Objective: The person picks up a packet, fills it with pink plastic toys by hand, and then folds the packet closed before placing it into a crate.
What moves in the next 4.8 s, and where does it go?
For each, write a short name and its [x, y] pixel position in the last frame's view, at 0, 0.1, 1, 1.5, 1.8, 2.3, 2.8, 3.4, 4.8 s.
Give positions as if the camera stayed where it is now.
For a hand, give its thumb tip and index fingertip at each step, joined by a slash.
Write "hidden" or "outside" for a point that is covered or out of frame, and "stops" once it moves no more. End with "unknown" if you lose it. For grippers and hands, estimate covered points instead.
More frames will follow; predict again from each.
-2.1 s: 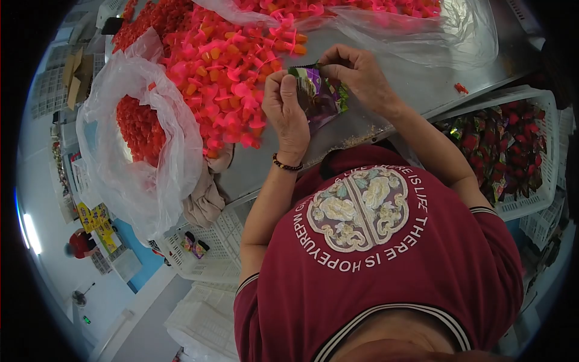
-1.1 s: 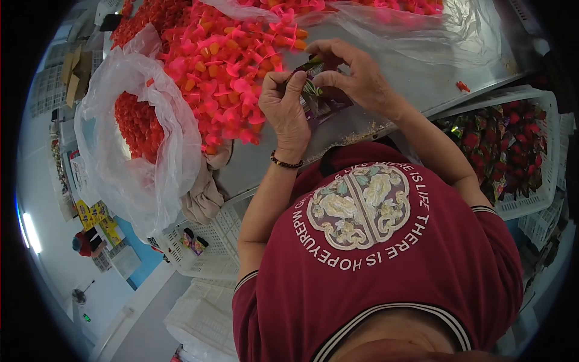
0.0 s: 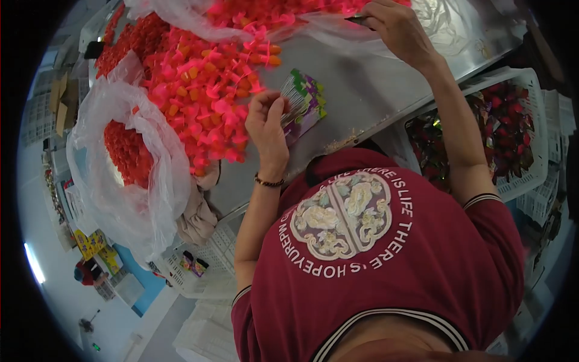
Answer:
purple and green foil packet: [360, 20] [371, 28] [493, 154] hidden hidden hidden hidden hidden hidden
purple and green foil packet: [299, 105] [299, 105] [312, 97] [300, 98] [299, 101] [296, 103] [295, 103] [297, 106] [294, 109]
pink and orange plastic toy: hidden hidden hidden hidden hidden [313, 69] [330, 88] [299, 98] hidden
left hand: [277, 98]/[277, 94] [277, 101]/[277, 96] [305, 115]/[300, 103] [305, 110]/[299, 103] [305, 117]/[299, 110] [304, 119]/[297, 108] [300, 110]/[297, 105] [283, 111]/[282, 110] [282, 102]/[278, 100]
right hand: [352, 14]/[348, 13] [377, 15]/[372, 14] [493, 165]/[494, 160] [370, 44]/[363, 38] [265, 50]/[255, 42] [315, 59]/[315, 54] [343, 81]/[350, 75] [315, 101]/[320, 98] [296, 106]/[295, 99]

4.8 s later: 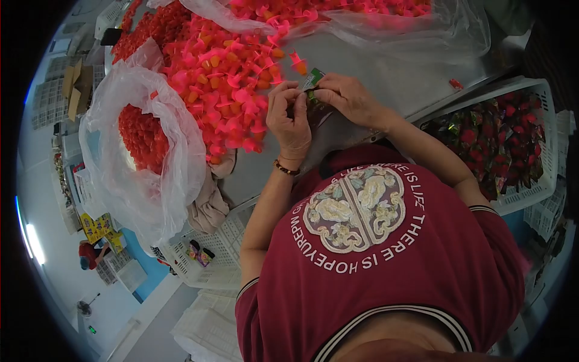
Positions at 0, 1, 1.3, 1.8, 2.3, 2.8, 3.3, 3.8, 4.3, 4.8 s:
purple and green foil packet: [316, 101] [311, 102] [308, 102] [310, 99] [311, 100] [369, 59] hidden hidden hidden hidden
purple and green foil packet: hidden hidden hidden hidden hidden [319, 107] [332, 95] [333, 95] [319, 94] [321, 93]
left hand: [304, 94]/[300, 93] [302, 82]/[309, 85] [281, 81]/[292, 82] [302, 85]/[296, 80] [294, 83]/[295, 87] [281, 90]/[287, 86] [318, 104]/[319, 101] [324, 108]/[323, 98] [323, 105]/[318, 94] [316, 101]/[314, 95]
right hand: [317, 99]/[316, 93] [324, 92]/[318, 90] [321, 88]/[319, 78] [317, 85]/[314, 78] [311, 84]/[309, 76] [368, 40]/[364, 39] [531, 159]/[531, 158] [490, 203]/[490, 202] [453, 73]/[450, 67] [307, 58]/[296, 50]

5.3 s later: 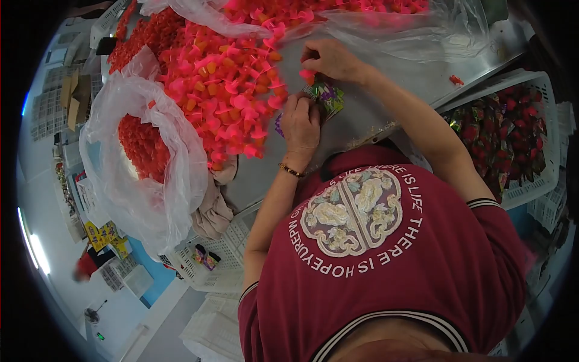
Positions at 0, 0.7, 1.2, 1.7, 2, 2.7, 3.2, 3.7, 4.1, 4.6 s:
purple and green foil packet: [321, 100] [321, 99] [322, 100] [322, 100] [319, 96] [319, 108] [320, 136] [292, 104] [275, 96] [278, 95]
pink and orange plastic toy: [308, 75] [320, 87] [323, 87] [329, 97] hidden hidden hidden hidden hidden hidden
left hand: [313, 106]/[311, 103] [310, 105]/[307, 104] [311, 105]/[308, 104] [309, 105]/[306, 104] [311, 102]/[309, 99] [302, 93]/[298, 92] [246, 89]/[250, 88] [264, 79]/[271, 59] [255, 80]/[266, 62] [255, 79]/[259, 78]
right hand: [305, 63]/[308, 60] [334, 92]/[337, 89] [336, 94]/[339, 91] [342, 97]/[342, 91] [335, 99]/[337, 94] [316, 100]/[320, 98] [375, 119]/[374, 108] [300, 75]/[301, 72] [282, 75]/[278, 72] [297, 83]/[290, 70]

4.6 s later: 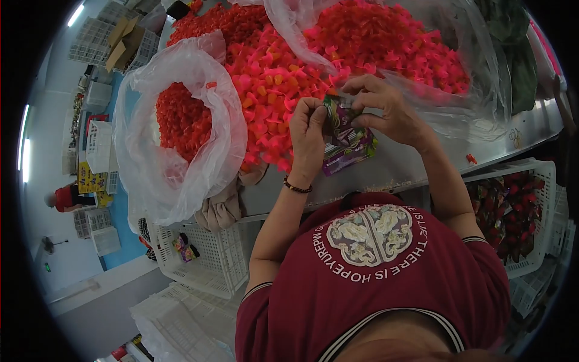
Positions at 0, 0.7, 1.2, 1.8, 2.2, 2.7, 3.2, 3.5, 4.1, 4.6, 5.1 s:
purple and green foil packet: [341, 127] [346, 129] [453, 170] [515, 244] hidden hidden hidden hidden hidden hidden hidden
purple and green foil packet: [351, 154] [351, 154] [351, 154] [364, 144] [362, 143] [354, 141] [355, 142] [354, 141] [357, 143] stops
pink and orange plastic toy: hidden hidden hidden hidden hidden hidden hidden hidden [359, 114] [363, 117] [364, 127]
left hand: [325, 107]/[328, 107] [332, 111]/[333, 112] [329, 118]/[335, 114] [358, 148]/[359, 143] [364, 156]/[363, 147] [363, 156]/[361, 145] [358, 152]/[357, 141] [356, 151]/[353, 138] [350, 145]/[351, 142] [350, 138]/[348, 137] [347, 138]/[345, 137]
right hand: [357, 123]/[356, 111] [357, 111]/[353, 93] [453, 138]/[446, 127] [518, 245]/[521, 243] [485, 267]/[486, 269] [358, 103]/[349, 93] [354, 99]/[348, 93] [372, 103]/[371, 94] [370, 114]/[363, 105] [370, 127]/[369, 121] [372, 138]/[372, 133]

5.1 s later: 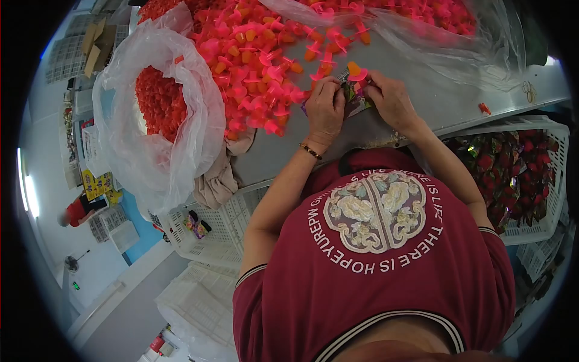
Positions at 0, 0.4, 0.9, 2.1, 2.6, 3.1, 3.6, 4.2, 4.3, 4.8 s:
purple and green foil packet: [353, 95] [346, 97] [352, 97] [333, 121] [342, 118] [359, 103] [361, 95] [360, 98] [358, 96] [459, 199]
pink and orange plastic toy: [357, 73] [357, 85] [361, 85] hidden hidden hidden hidden hidden hidden hidden
left hand: [339, 88]/[337, 87] [339, 89]/[335, 86] [338, 87]/[336, 84] [345, 77]/[351, 77] [351, 80]/[356, 84] [345, 80]/[348, 84] [333, 74]/[338, 73] [344, 78]/[342, 75] [345, 78]/[341, 76] [299, 67]/[305, 63]
right hand: [369, 85]/[368, 80] [373, 91]/[372, 87] [376, 85]/[376, 82] [364, 89]/[354, 79] [378, 89]/[368, 71] [369, 97]/[369, 80] [361, 84]/[365, 75] [358, 80]/[359, 73] [355, 77]/[356, 74] [449, 114]/[449, 106]

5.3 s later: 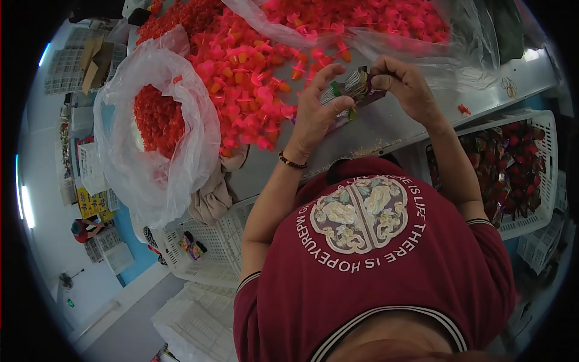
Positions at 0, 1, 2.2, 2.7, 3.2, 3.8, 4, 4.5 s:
purple and green foil packet: [355, 91] [452, 125] hidden hidden hidden hidden hidden hidden
purple and green foil packet: [337, 116] [337, 116] [334, 102] [338, 102] [337, 107] stops
pink and orange plastic toy: hidden hidden [324, 61] [343, 82] [344, 102] stops
left hand: [349, 93]/[341, 71] [375, 127]/[376, 126] [333, 108]/[331, 103] [328, 107]/[325, 106] [326, 108]/[323, 106] stops
right hand: [373, 79]/[372, 80] [467, 120]/[464, 112] [336, 60]/[333, 56] [355, 91]/[354, 91] [363, 104]/[362, 102] [355, 97]/[359, 105] [353, 105]/[359, 105] [354, 106]/[355, 103]

